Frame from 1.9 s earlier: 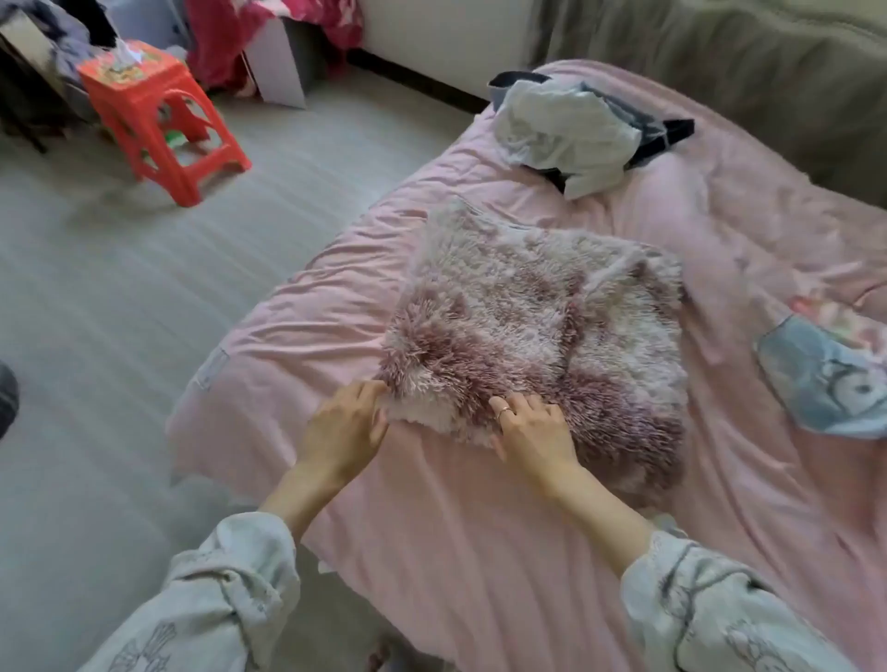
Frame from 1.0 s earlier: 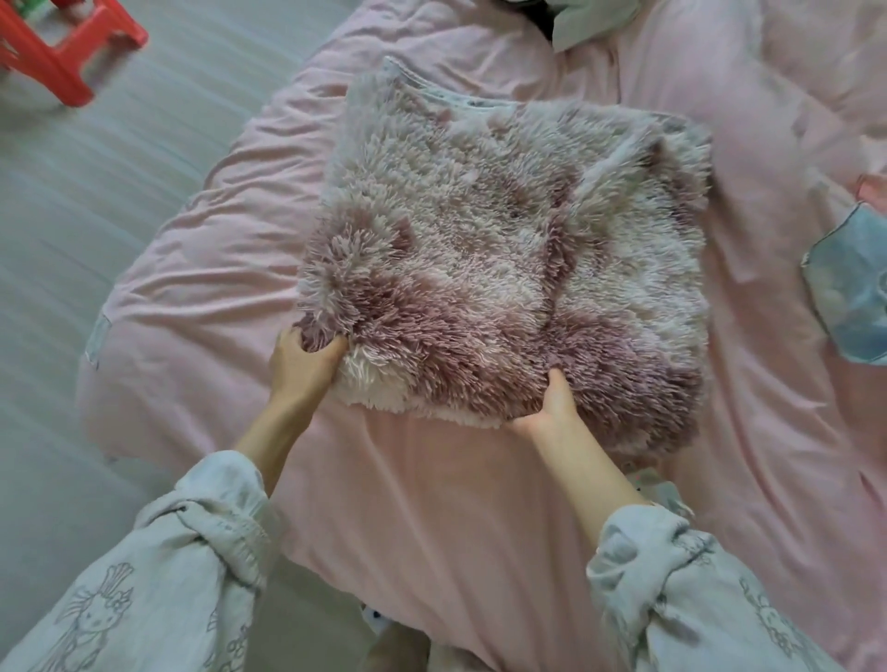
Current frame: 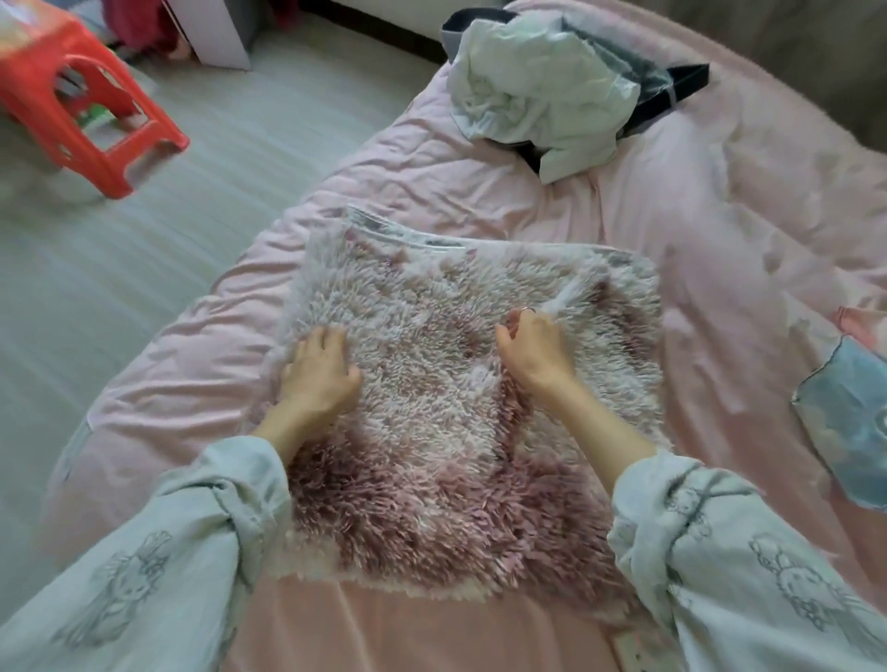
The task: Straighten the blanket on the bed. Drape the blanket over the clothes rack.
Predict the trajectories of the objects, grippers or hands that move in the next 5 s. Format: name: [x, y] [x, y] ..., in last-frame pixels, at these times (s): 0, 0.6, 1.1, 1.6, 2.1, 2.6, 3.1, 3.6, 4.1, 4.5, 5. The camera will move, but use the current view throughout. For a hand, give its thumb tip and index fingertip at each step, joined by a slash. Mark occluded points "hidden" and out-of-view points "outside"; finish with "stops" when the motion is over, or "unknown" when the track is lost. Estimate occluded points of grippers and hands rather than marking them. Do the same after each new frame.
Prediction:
fluffy pink and white blanket: [464, 412] [452, 395] [433, 386] [432, 412] [421, 445] outside hidden hidden hidden hidden hidden
left hand: [352, 367]/[342, 332] [355, 279]/[322, 280] [305, 296]/[322, 289] [354, 325]/[342, 204] [291, 325]/[284, 298] outside unknown
right hand: [499, 322]/[510, 325] [476, 278]/[494, 241] [450, 271]/[450, 234] [445, 311]/[445, 314] [474, 327]/[473, 311] outside unknown

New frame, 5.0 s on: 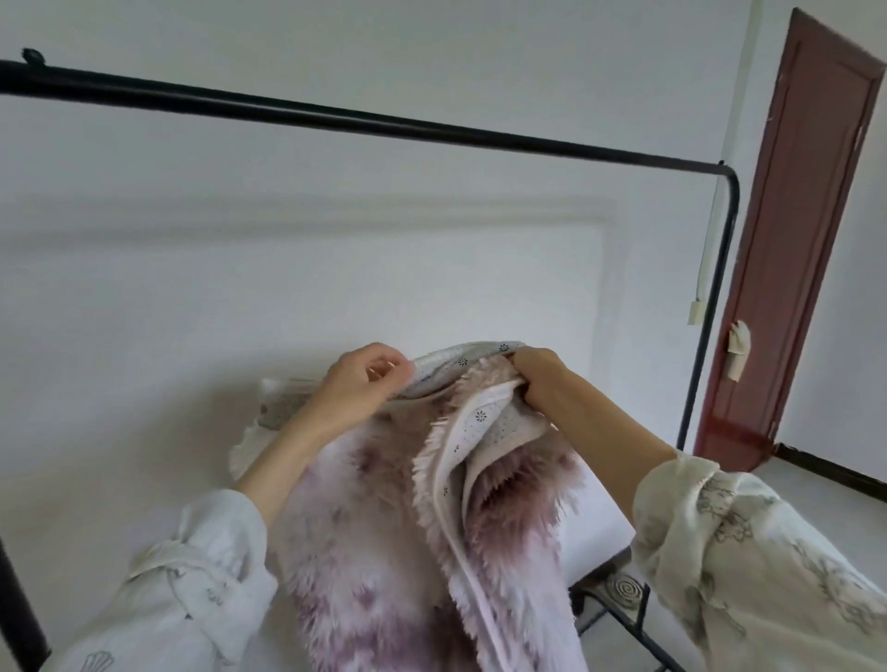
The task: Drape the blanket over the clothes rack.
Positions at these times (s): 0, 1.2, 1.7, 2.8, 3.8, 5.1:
fluffy pink and white blanket: [423, 506] [468, 516] [445, 518] [456, 471] [446, 303] [474, 315]
left hand: [416, 365]/[414, 367] [381, 372]/[387, 362] [312, 362]/[311, 359] [434, 374]/[391, 317] [387, 110]/[399, 92] [430, 98]/[427, 122]
right hand: [510, 372]/[501, 365] [554, 383]/[563, 377] [578, 372]/[570, 375] [434, 298]/[449, 302] [386, 179]/[398, 173] [497, 176]/[528, 168]

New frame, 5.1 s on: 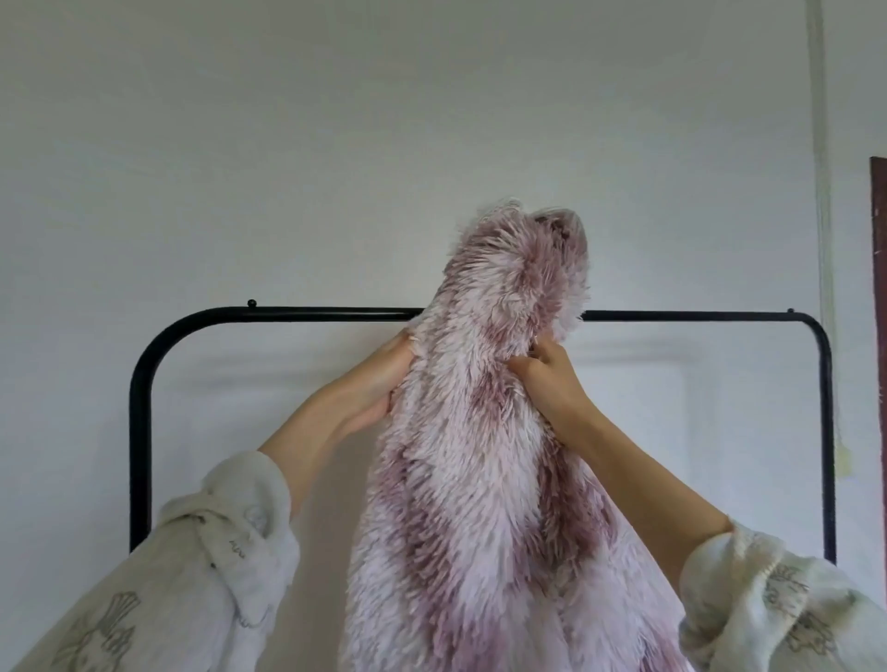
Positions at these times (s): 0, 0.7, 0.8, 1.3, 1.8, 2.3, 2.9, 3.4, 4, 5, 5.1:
fluffy pink and white blanket: [485, 464] [484, 481] [477, 485] [464, 504] [461, 517] [459, 530] [465, 509] [475, 514] [468, 466] [397, 435] [392, 431]
left hand: [449, 321]/[458, 324] [433, 304]/[444, 304] [437, 303]/[439, 304] [402, 298]/[424, 315] [376, 320]/[373, 297] [368, 307]/[378, 321] [436, 311]/[438, 314] [408, 451]/[408, 447] [411, 425]/[414, 409] [297, 273]/[305, 270] [307, 265]/[326, 255]
right hand: [507, 358]/[523, 357] [489, 423]/[496, 418] [484, 440]/[487, 432] [495, 443]/[470, 428] [486, 457]/[468, 442] [492, 408]/[500, 404] [503, 350]/[488, 358] [513, 335]/[493, 341] [548, 295]/[525, 278] [415, 327]/[459, 268] [387, 331]/[420, 296]

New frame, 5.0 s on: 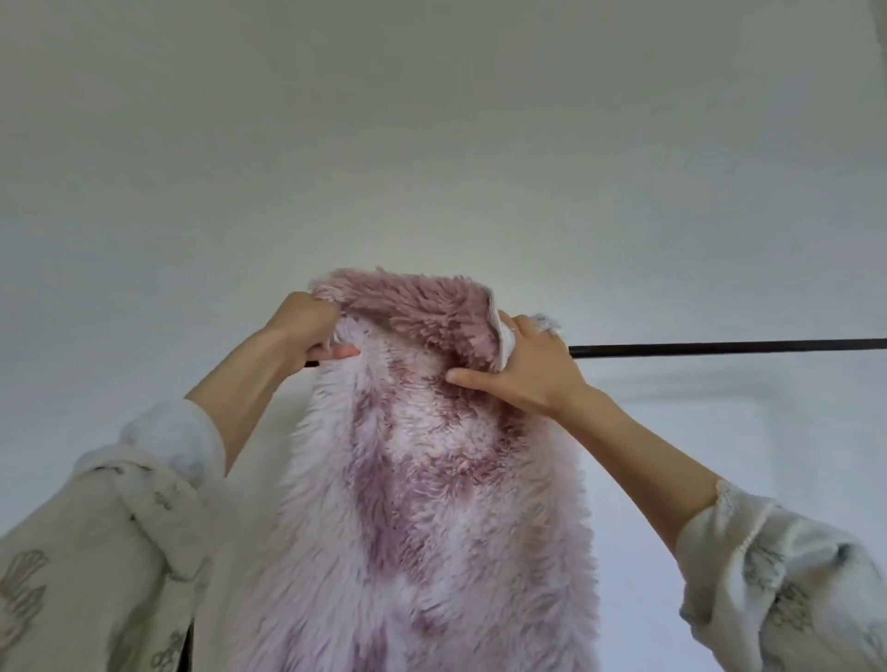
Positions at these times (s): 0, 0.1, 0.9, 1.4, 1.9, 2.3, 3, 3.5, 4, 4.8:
fluffy pink and white blanket: [430, 485] [423, 481] [457, 477] [437, 432] [407, 376] [397, 452] [392, 477] [399, 500] [406, 503] [468, 454]
left hand: [331, 321]/[338, 318] [340, 313]/[357, 303] [471, 424]/[463, 392] [425, 323]/[430, 312] [352, 248]/[351, 243] [364, 320]/[365, 334] [350, 313]/[338, 336] [408, 429]/[325, 402] [389, 395]/[374, 387] [417, 313]/[404, 311]
right hand: [445, 371]/[492, 308] [416, 377]/[452, 339] [439, 334]/[443, 336] [505, 307]/[529, 328] [456, 263]/[468, 286] [394, 308]/[416, 334] [387, 332]/[399, 351] [382, 335]/[395, 338] [438, 328]/[433, 341] [577, 322]/[584, 343]

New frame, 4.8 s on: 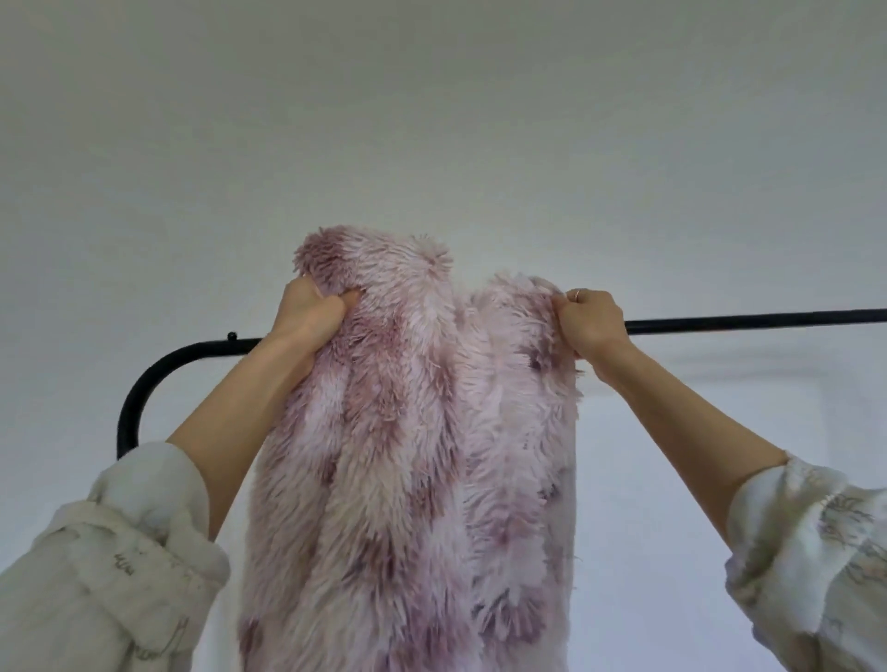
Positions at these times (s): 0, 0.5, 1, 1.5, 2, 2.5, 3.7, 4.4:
fluffy pink and white blanket: [423, 450] [468, 397] [457, 472] [453, 493] [450, 493] [452, 432] [468, 459] [482, 454]
left hand: [361, 291]/[350, 289] [363, 232]/[330, 228] [380, 294]/[363, 305] [373, 311]/[368, 299] [380, 414]/[366, 390] [365, 295]/[322, 303] [302, 335]/[319, 326] [373, 449]/[369, 416]
right hand: [557, 294]/[562, 319] [618, 228]/[616, 249] [585, 292]/[590, 323] [442, 356]/[438, 312] [459, 342]/[445, 305] [488, 273]/[467, 268] [412, 306]/[426, 330] [447, 263]/[459, 279]

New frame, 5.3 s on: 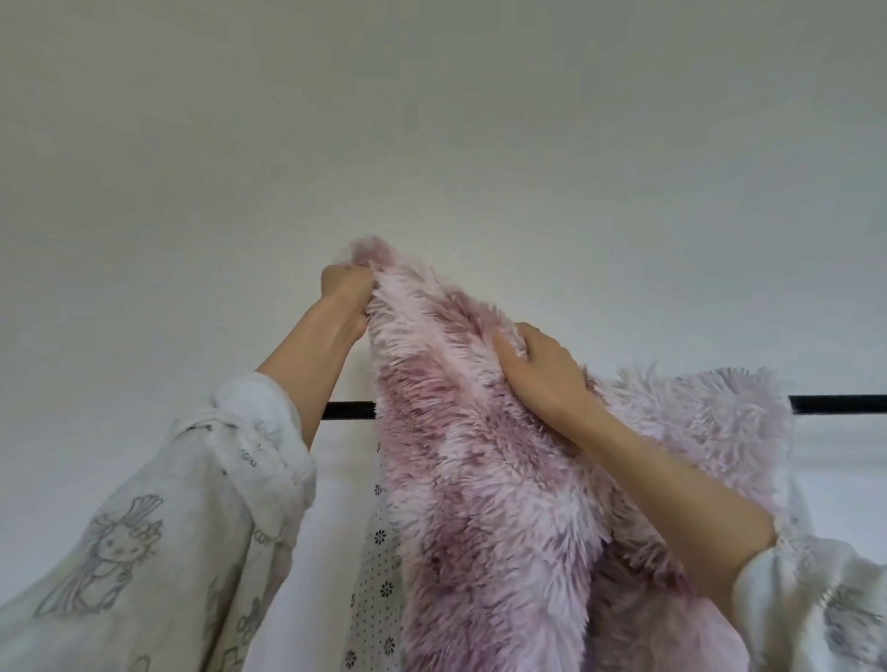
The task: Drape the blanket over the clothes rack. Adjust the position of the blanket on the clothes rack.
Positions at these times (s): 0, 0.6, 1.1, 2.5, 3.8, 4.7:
fluffy pink and white blanket: [547, 492] [535, 514] [538, 556] [569, 663] [588, 623] outside
left hand: [370, 289]/[378, 276] [393, 345]/[384, 369] [425, 405]/[416, 426] outside [397, 339]/[389, 347] [407, 462]/[374, 466]
right hand: [490, 330]/[500, 333] [477, 291]/[488, 320] [464, 320]/[485, 360] outside [708, 299]/[682, 290] [752, 485]/[784, 507]

